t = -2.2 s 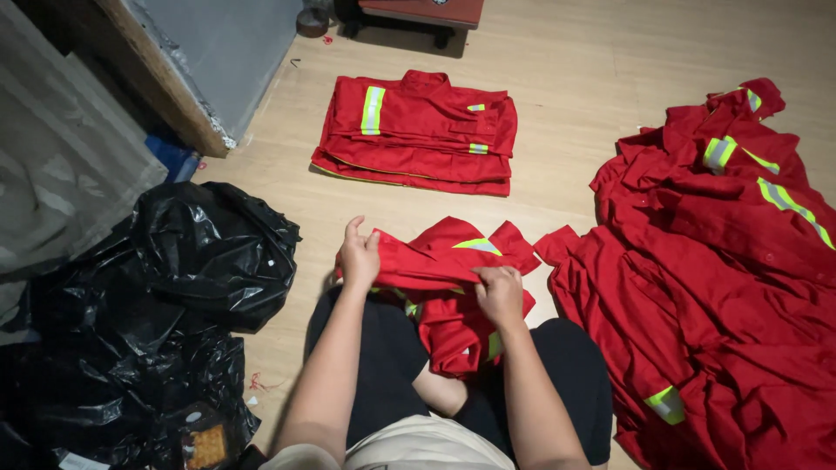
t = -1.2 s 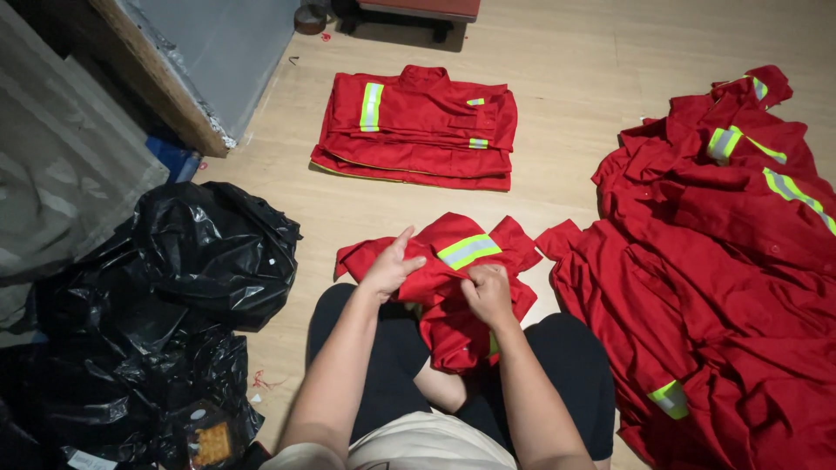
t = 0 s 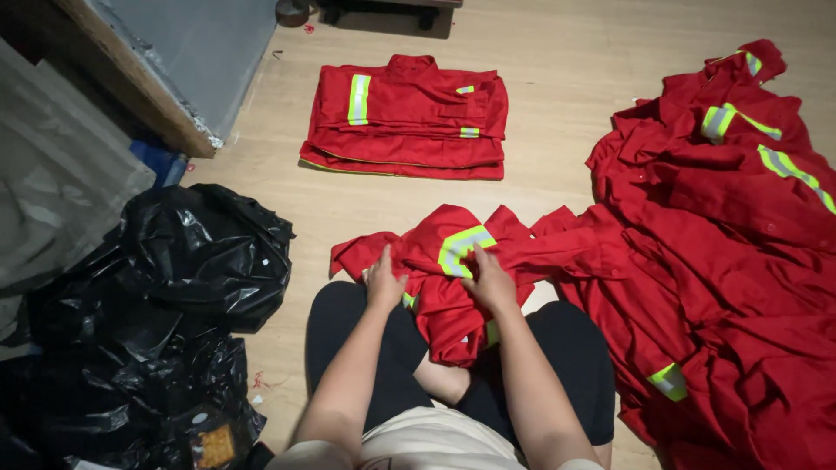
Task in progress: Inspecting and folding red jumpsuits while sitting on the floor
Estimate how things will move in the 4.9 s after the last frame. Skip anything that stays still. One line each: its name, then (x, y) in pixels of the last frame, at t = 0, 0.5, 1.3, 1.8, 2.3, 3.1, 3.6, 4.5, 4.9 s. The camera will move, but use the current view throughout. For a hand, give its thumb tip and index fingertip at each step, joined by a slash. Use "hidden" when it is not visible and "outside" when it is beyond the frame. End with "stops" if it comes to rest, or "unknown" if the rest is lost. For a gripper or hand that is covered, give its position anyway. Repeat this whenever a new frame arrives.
red jumpsuit with reflective stripes: (455, 272) (487, 265) (462, 264) (494, 273) (538, 274) (478, 240) (479, 234) (474, 240) (469, 251)
left hand: (405, 276)/(388, 244) (414, 273)/(412, 267) (408, 265)/(399, 257) (432, 281)/(403, 270) (499, 323)/(487, 313) (356, 254)/(341, 245) (441, 253)/(421, 207) (450, 279)/(462, 258) (466, 315)/(450, 317)
right hand: (460, 281)/(473, 242) (588, 249)/(603, 247) (487, 264)/(500, 252) (545, 251)/(548, 241) (615, 268)/(601, 261) (573, 284)/(593, 266) (502, 262)/(509, 250) (474, 285)/(479, 274) (545, 263)/(546, 253)

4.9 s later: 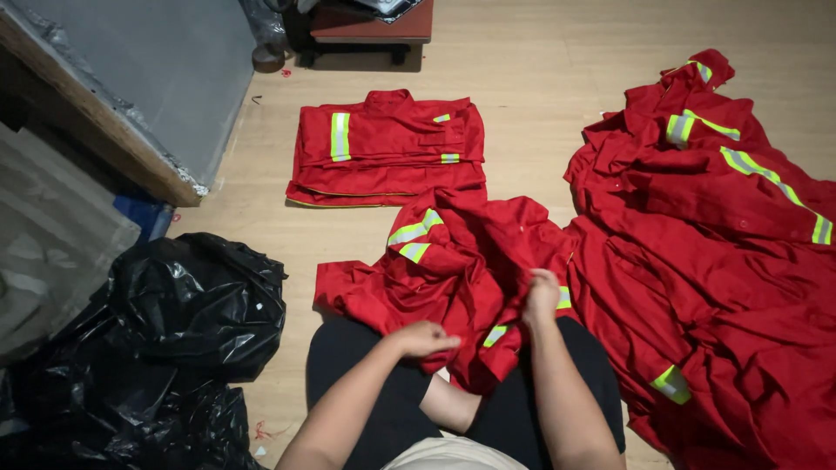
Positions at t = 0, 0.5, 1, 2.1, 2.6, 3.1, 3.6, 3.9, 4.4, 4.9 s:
left hand: (461, 343)/(445, 345) (468, 304)/(472, 300) (473, 300)/(460, 281) (378, 270)/(387, 253) (427, 291)/(434, 276) (425, 298)/(427, 289) (420, 297)/(420, 289) (421, 298)/(421, 290) (422, 297)/(421, 288) (410, 294)/(404, 286)
right hand: (533, 281)/(533, 272) (525, 289)/(529, 281) (531, 287)/(536, 275) (513, 279)/(506, 273) (526, 283)/(517, 271) (467, 305)/(472, 286) (521, 267)/(519, 265) (473, 307)/(478, 290) (517, 272)/(516, 270) (473, 302)/(471, 295)

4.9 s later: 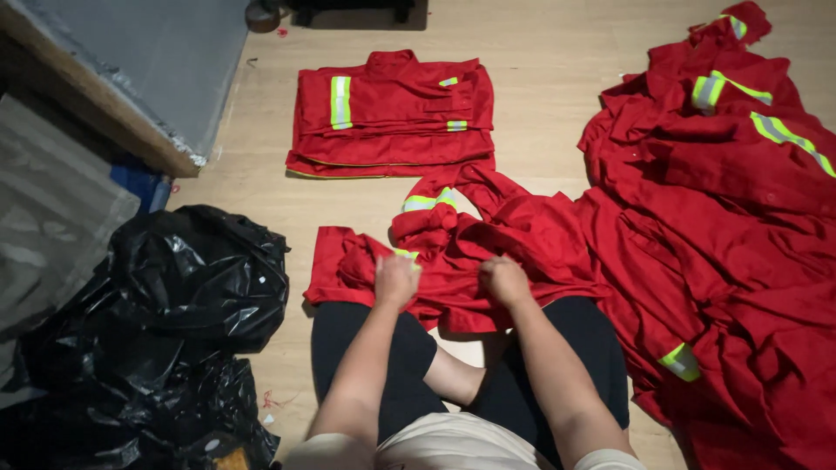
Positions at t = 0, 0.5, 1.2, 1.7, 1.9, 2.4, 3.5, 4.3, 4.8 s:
red jumpsuit with reflective stripes: (464, 255) (457, 258) (470, 263) (479, 258) (481, 257) (494, 259) (485, 254) stops
black thread snips: hidden hidden (329, 275) (340, 268) (353, 237) (500, 267) (495, 275) (508, 261) (492, 270)
left hand: (417, 269)/(411, 260) (366, 241)/(325, 259) (364, 257)/(341, 265) (343, 291)/(344, 290) (365, 238)/(357, 237) (497, 283)/(493, 268) (477, 277)/(480, 271) (478, 262)/(483, 265) (468, 258)/(470, 259)
right hand: (481, 277)/(479, 270) (488, 267)/(488, 265) (489, 280)/(489, 279) (491, 266)/(491, 266) (493, 260)/(491, 260) (497, 264)/(497, 276) (487, 277)/(492, 271) (496, 266)/(502, 255) (491, 282)/(499, 276)

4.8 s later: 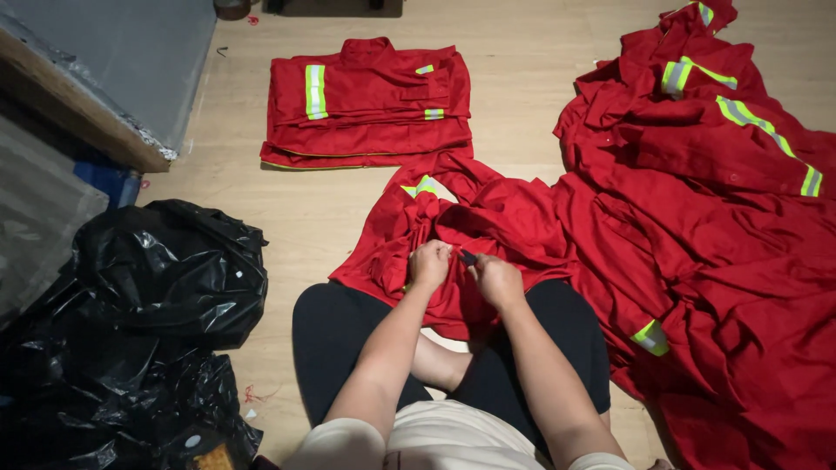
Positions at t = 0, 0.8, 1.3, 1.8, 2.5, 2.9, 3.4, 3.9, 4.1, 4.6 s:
black thread snips: (469, 258) (468, 260) (497, 259) (494, 254) (496, 251) (494, 244) (508, 250) (527, 240) (529, 238) (487, 251)
left hand: (446, 247)/(449, 248) (447, 241)/(449, 242) (356, 229)/(315, 230) (465, 283)/(463, 275) (408, 235)/(416, 233) (376, 230)/(354, 227) (435, 253)/(429, 245) (438, 266)/(431, 253) (461, 324)/(461, 320) (417, 285)/(404, 247)
right hand: (469, 270)/(476, 263) (471, 268)/(473, 264) (474, 267)/(492, 259) (479, 275)/(487, 265) (478, 272)/(488, 263) (473, 255)/(482, 251) (498, 254)/(495, 245) (508, 257)/(520, 251) (514, 248)/(521, 249) (486, 251)/(489, 251)

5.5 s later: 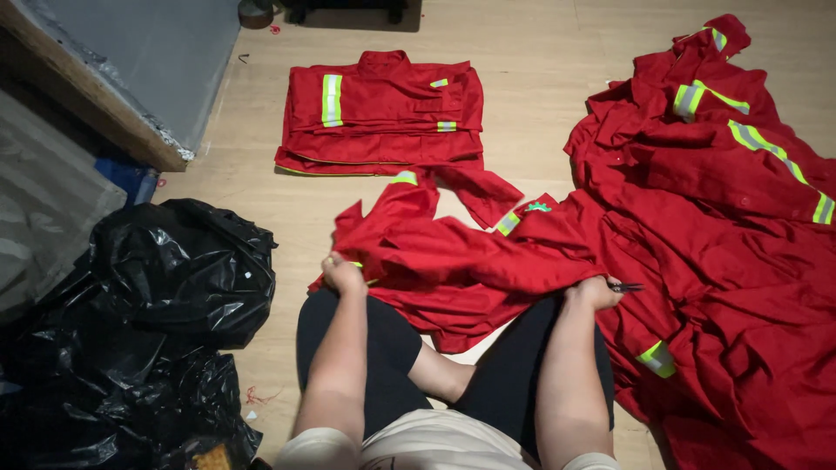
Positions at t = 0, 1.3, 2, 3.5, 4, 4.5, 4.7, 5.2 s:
black thread snips: (624, 287) (548, 250) (565, 255) hidden hidden hidden hidden hidden
left hand: (331, 254)/(335, 255) (332, 245)/(334, 250) (427, 295)/(431, 254) (393, 253)/(386, 251) (404, 267)/(395, 244) (384, 250)/(374, 241) (387, 239)/(373, 235) (406, 266)/(402, 239)
right hand: (603, 275)/(611, 282) (534, 263)/(541, 259) (555, 266)/(550, 259) (566, 247)/(579, 242) (570, 248)/(582, 240) (551, 261)/(555, 251) (562, 255)/(563, 249) (573, 254)/(574, 248)

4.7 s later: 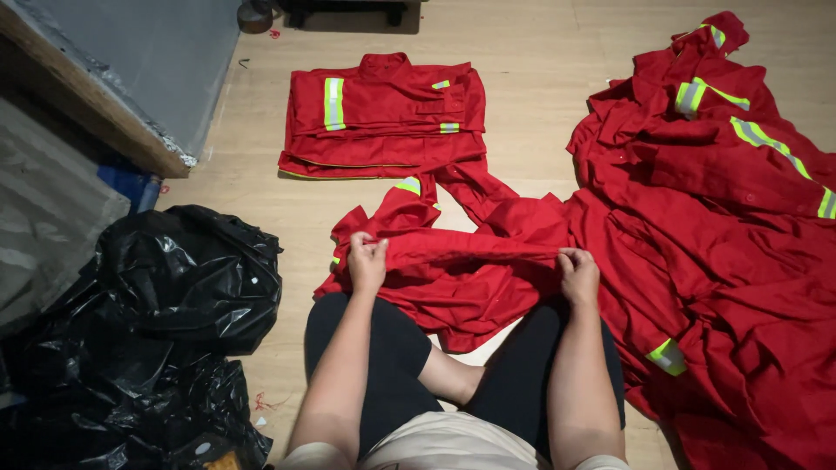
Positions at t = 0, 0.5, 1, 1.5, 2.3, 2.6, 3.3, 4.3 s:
left hand: (385, 241)/(371, 238) (405, 268)/(400, 242) (409, 275)/(410, 261) (401, 262)/(397, 260) (392, 252)/(388, 247) (391, 252)/(388, 240) (423, 265)/(424, 266) (391, 251)/(394, 251)
right hand: (560, 254)/(561, 248) (571, 253)/(572, 247) (572, 251)/(573, 245) (578, 251)/(581, 246) (585, 274)/(595, 267) (576, 281)/(588, 271) (593, 274)/(593, 270) (515, 265)/(499, 250)

